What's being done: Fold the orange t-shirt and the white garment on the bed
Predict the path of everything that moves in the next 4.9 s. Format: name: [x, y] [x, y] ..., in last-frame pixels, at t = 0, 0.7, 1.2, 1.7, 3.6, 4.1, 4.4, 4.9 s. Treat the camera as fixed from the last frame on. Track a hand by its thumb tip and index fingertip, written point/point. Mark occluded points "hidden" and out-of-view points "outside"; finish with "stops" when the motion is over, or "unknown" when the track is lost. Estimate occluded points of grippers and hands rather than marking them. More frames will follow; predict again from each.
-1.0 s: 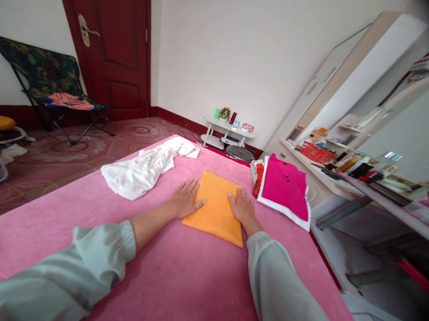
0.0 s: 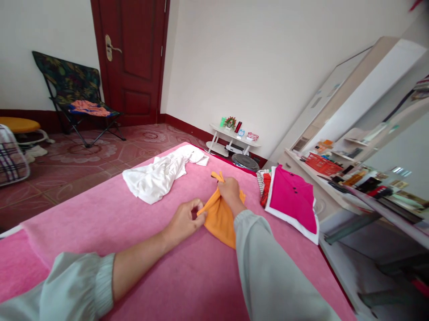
orange t-shirt: [223, 214] [236, 218] [235, 218] [247, 221] [297, 190] [296, 193] [290, 189] [293, 188]
left hand: [205, 213]/[201, 216] [251, 271]/[250, 270] [216, 209]/[210, 200] [236, 217]/[245, 213] [227, 197]/[224, 189] stops
right hand: [223, 179]/[221, 183] [266, 217]/[268, 214] unknown

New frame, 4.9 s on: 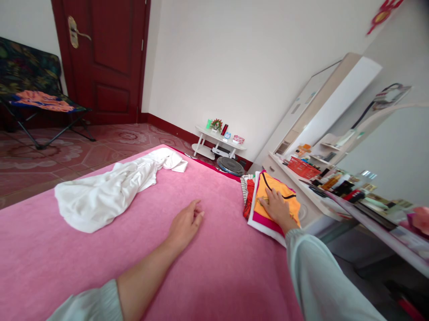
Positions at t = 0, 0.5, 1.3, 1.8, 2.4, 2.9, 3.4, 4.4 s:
orange t-shirt: [276, 196] [285, 212] stops
white t-shirt: [115, 187] [115, 187] [115, 187] [121, 181] [198, 243] [196, 241] [195, 245] [183, 274]
left hand: [201, 213]/[201, 202] [198, 214]/[200, 201] [154, 221]/[162, 207] [109, 206]/[119, 199] [181, 224]/[187, 211] [172, 229]/[176, 221] [177, 220]/[175, 217] [174, 229]/[177, 204]
right hand: [262, 196]/[267, 188] [215, 245]/[220, 225] [210, 254]/[207, 242] [211, 254]/[207, 244] [270, 253]/[249, 233] [260, 247]/[247, 234] [259, 246]/[247, 234] [231, 249]/[241, 235]

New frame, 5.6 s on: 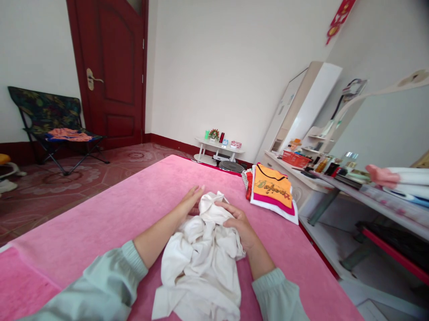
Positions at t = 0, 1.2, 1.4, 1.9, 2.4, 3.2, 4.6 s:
white t-shirt: [204, 254] [199, 241] [201, 239] [215, 217] [214, 224] [212, 236] [193, 232]

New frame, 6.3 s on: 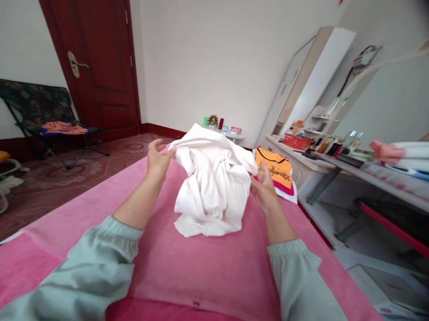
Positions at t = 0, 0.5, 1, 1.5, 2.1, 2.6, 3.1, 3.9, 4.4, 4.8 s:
white t-shirt: [213, 180] [206, 187] [208, 186] [214, 182] [214, 185] [206, 192] [206, 193] [196, 220] [204, 207] [210, 203]
right hand: [247, 181]/[256, 167] [233, 205]/[226, 190] [218, 207]/[216, 195] [259, 186]/[260, 183] [263, 185]/[263, 182] [258, 188]/[259, 187] [236, 221]/[231, 203] unknown

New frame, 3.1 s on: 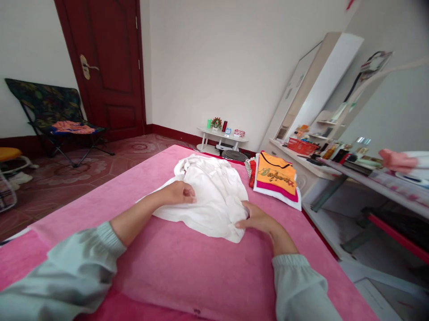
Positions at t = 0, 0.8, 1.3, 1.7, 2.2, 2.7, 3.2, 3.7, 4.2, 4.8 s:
white t-shirt: [209, 196] [199, 222] [206, 210] [212, 205] [209, 204] [206, 203] [201, 208] [201, 211] [202, 209] [199, 215]
left hand: [193, 202]/[194, 197] [153, 232]/[158, 235] [209, 194]/[210, 186] [209, 193]/[211, 186] [209, 193]/[211, 185] [209, 193]/[210, 184] [190, 172]/[193, 168] [175, 164]/[173, 165] [214, 195]/[213, 202] [207, 195]/[210, 178]

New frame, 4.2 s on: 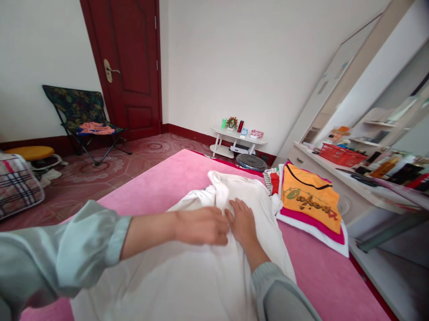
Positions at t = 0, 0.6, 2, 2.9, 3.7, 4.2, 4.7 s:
white t-shirt: [204, 254] [202, 250] [192, 239] [192, 247] [204, 235] [214, 226] [211, 229]
left hand: [221, 237]/[219, 246] [213, 228]/[219, 202] [144, 206]/[144, 205] [114, 239]/[114, 237] [201, 182]/[198, 172] [210, 193]/[207, 184] unknown

